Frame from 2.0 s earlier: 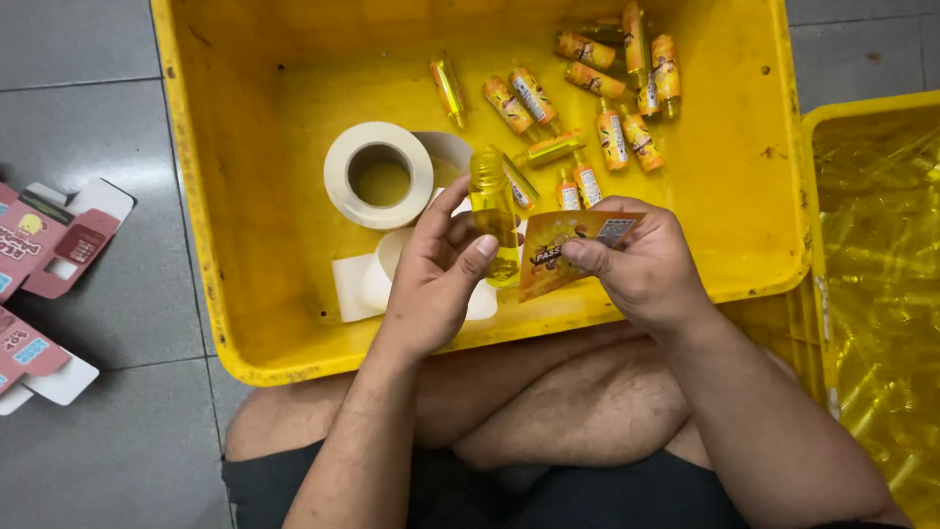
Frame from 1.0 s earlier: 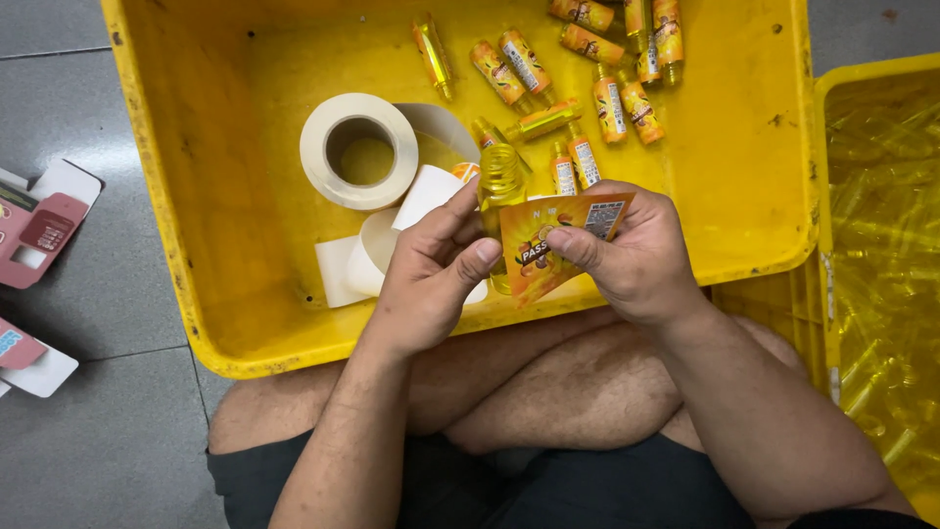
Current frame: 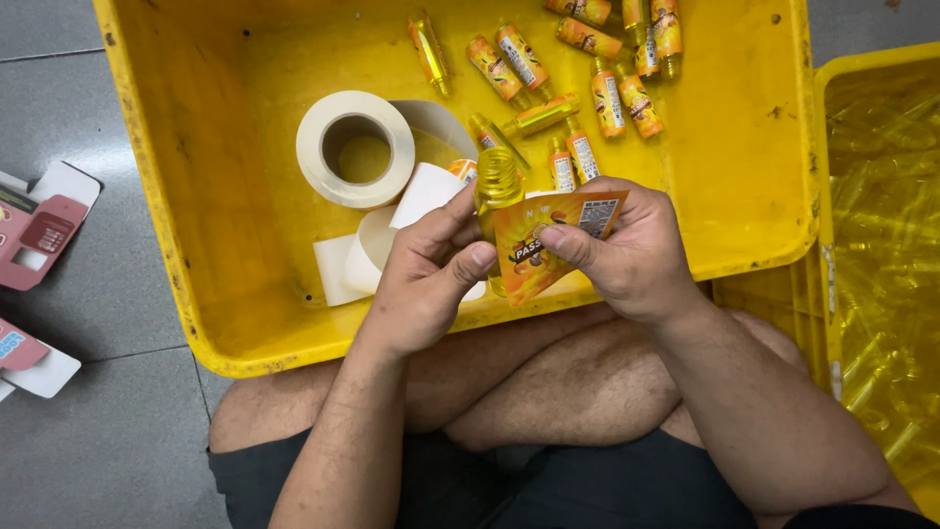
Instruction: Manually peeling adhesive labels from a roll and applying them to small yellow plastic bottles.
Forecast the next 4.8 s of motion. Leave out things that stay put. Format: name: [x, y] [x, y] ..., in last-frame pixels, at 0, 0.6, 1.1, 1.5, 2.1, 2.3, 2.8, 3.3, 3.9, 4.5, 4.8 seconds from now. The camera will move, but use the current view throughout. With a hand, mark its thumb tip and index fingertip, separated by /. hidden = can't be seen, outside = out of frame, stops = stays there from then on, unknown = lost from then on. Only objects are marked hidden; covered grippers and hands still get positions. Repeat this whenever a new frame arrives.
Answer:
small yellow plastic bottle: [501, 209] [501, 214] [502, 205] [496, 217] [490, 236] [483, 241] [491, 241] [513, 257] [514, 253] [458, 220] [460, 218]
orange adhesive label: [551, 240] [543, 237] [543, 229] [537, 235] [525, 245] [521, 249] [526, 249] [531, 263] [527, 262] [471, 238] [469, 225]
left hand: [486, 249]/[489, 170] [490, 247]/[491, 168] [523, 308]/[495, 165] [514, 266]/[522, 200] [490, 263]/[515, 213] [475, 242]/[496, 222] [519, 288]/[512, 223] [520, 305]/[523, 249] [508, 282]/[517, 223] [457, 221]/[448, 185] [459, 217]/[444, 191]
right hand: [551, 238]/[564, 229] [551, 239]/[556, 228] [557, 229]/[562, 221] [553, 235]/[548, 220] [536, 244]/[535, 235] [529, 249]/[527, 246] [544, 235]/[535, 239] [538, 259]/[536, 251] [504, 287]/[526, 217] [494, 259]/[498, 205] [491, 246]/[491, 197]

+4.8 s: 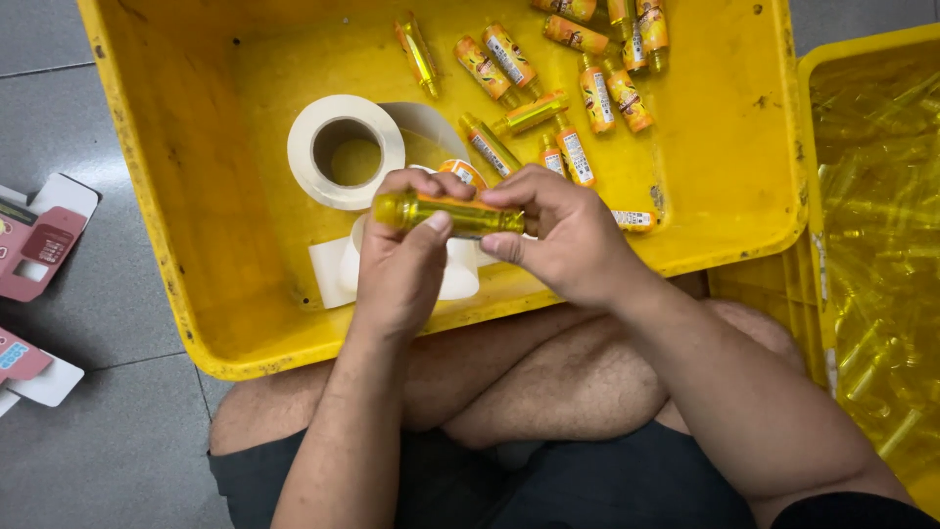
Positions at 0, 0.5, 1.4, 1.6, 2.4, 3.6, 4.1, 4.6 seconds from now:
small yellow plastic bottle: [448, 216] [567, 49] [573, 9] stops
orange adhesive label: [458, 223] [569, 50] hidden hidden hidden hidden hidden hidden
orange adhesive label: hidden hidden hidden hidden hidden [504, 208] [561, 140] [658, 260]
white label backing strip: [345, 267] [432, 228] [402, 197] [376, 206] [434, 223] [473, 238] [420, 222] [400, 219]
left hand: [446, 216]/[430, 190] [450, 276]/[427, 201] [228, 205]/[188, 142] [243, 222]/[208, 179] [436, 281]/[444, 265] [486, 237]/[495, 212] [475, 257]/[447, 156] [625, 302]/[599, 190]
right hand: [481, 244]/[480, 195] [523, 175]/[558, 121] [519, 198]/[487, 147] [525, 187]/[492, 164] [561, 139]/[556, 118] [526, 189]/[505, 195] [586, 150]/[578, 151] [699, 285]/[673, 219]

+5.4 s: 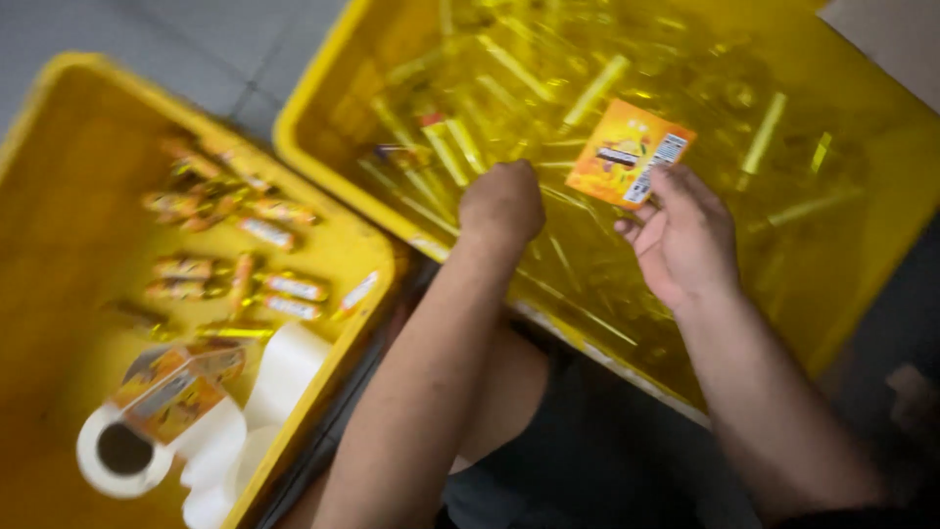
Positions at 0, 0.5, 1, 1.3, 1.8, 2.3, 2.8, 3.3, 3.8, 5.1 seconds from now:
orange adhesive label: [629, 154] [643, 169] [127, 487] outside [177, 493] [178, 502] [198, 504] [197, 509] [191, 517] outside
left hand: [516, 200]/[523, 193] [525, 230]/[522, 192] outside outside outside outside outside/[89, 523] outside/[103, 517] outside/[89, 528] outside
right hand: [658, 166]/[660, 174] [667, 194]/[672, 192] [183, 478]/[169, 444] outside [184, 495]/[165, 473] [178, 499]/[172, 484] [184, 489]/[189, 477] [188, 497]/[190, 485] [181, 505]/[188, 492] [170, 519]/[177, 505]

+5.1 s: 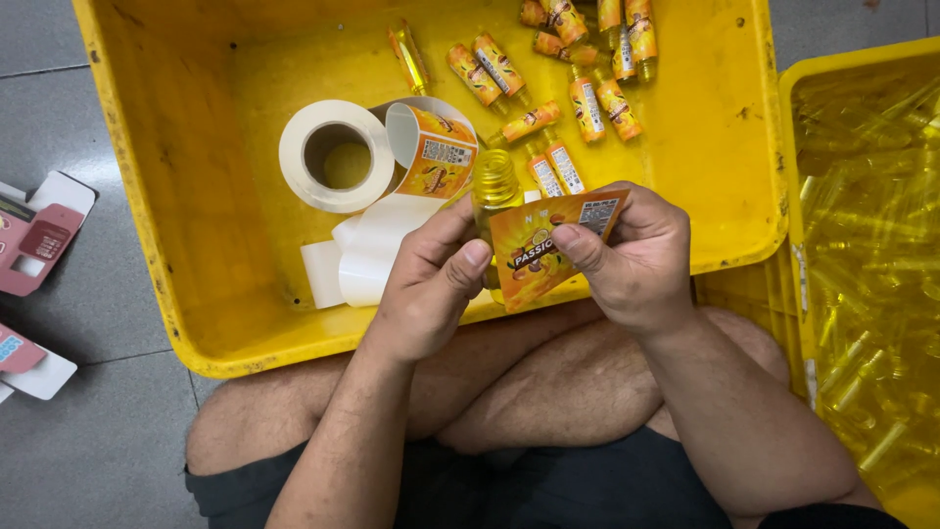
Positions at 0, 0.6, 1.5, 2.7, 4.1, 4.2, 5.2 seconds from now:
small yellow plastic bottle: [501, 220] [501, 216] [496, 233] [511, 258] [475, 210] [475, 209] [508, 246]
orange adhesive label: [549, 244] [550, 238] [541, 244] [537, 266] [525, 242] [526, 243] [530, 261]
left hand: [484, 245]/[503, 173] [515, 294]/[505, 167] [474, 249]/[505, 182] [484, 267]/[530, 232] [467, 218]/[485, 174] [470, 214]/[485, 173] [465, 238]/[519, 193]
right hand: [566, 232]/[571, 227] [567, 233]/[568, 224] [555, 236]/[562, 227] [558, 225]/[549, 244] [537, 238]/[549, 265] [537, 240]/[549, 267] [553, 216]/[546, 249]

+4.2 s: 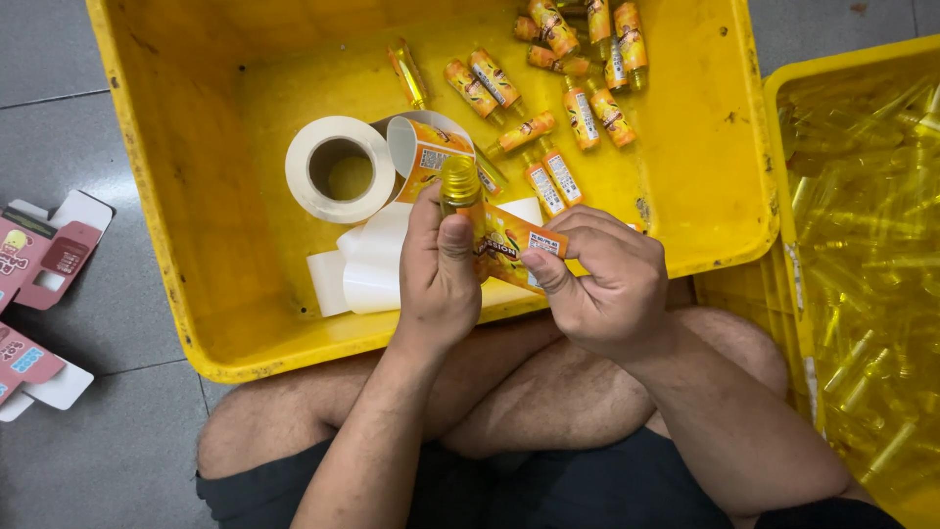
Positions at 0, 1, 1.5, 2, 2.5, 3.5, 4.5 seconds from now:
small yellow plastic bottle: [467, 216] [500, 251] [504, 254] [511, 266] [503, 254] [491, 253] [504, 146]
orange adhesive label: [517, 247] [523, 265] [519, 262] [521, 274] [516, 265] [512, 255] [499, 153]
left hand: [461, 220]/[478, 182] [455, 244]/[510, 199] [455, 249]/[501, 208] [463, 261]/[490, 244] [452, 238]/[506, 214] [507, 263]/[501, 207] [451, 220]/[374, 124]
right hand: [525, 244]/[540, 270] [543, 221]/[539, 253] [533, 225]/[535, 248] [534, 236]/[533, 258] [529, 238]/[533, 258] [474, 289]/[505, 215] [531, 190]/[535, 148]

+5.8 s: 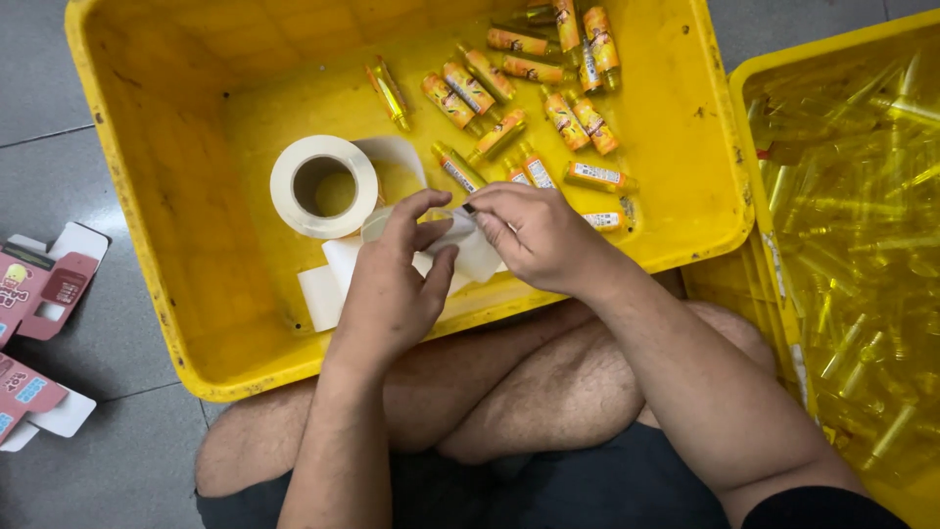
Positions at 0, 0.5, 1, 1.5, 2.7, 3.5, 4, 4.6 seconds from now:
adhesive label with shiny dark back: [470, 220] [570, 108] [554, 118] [551, 122] [561, 119] [684, 76] [669, 80] [663, 90]
roll of labels: [325, 187] [338, 195] [340, 202] [340, 202] [340, 202] [400, 246] [377, 226] [349, 220]
white label backing strip: [441, 253] [305, 262] [321, 238] [381, 236] [454, 263] [571, 96] [409, 133] [501, 211]
left hand: [449, 257]/[446, 193] [202, 239]/[175, 203] [49, 307]/[19, 315] [333, 220]/[288, 189] [482, 233]/[466, 206] [529, 298]/[487, 190] [566, 343]/[538, 226] [610, 309]/[549, 265]
right hand: [486, 215]/[462, 216] [621, 105]/[607, 110] [601, 108]/[581, 121] [598, 111]/[577, 119] [612, 103]/[589, 121] [741, 82]/[720, 91] [724, 82]/[705, 90] [720, 89]/[697, 99]

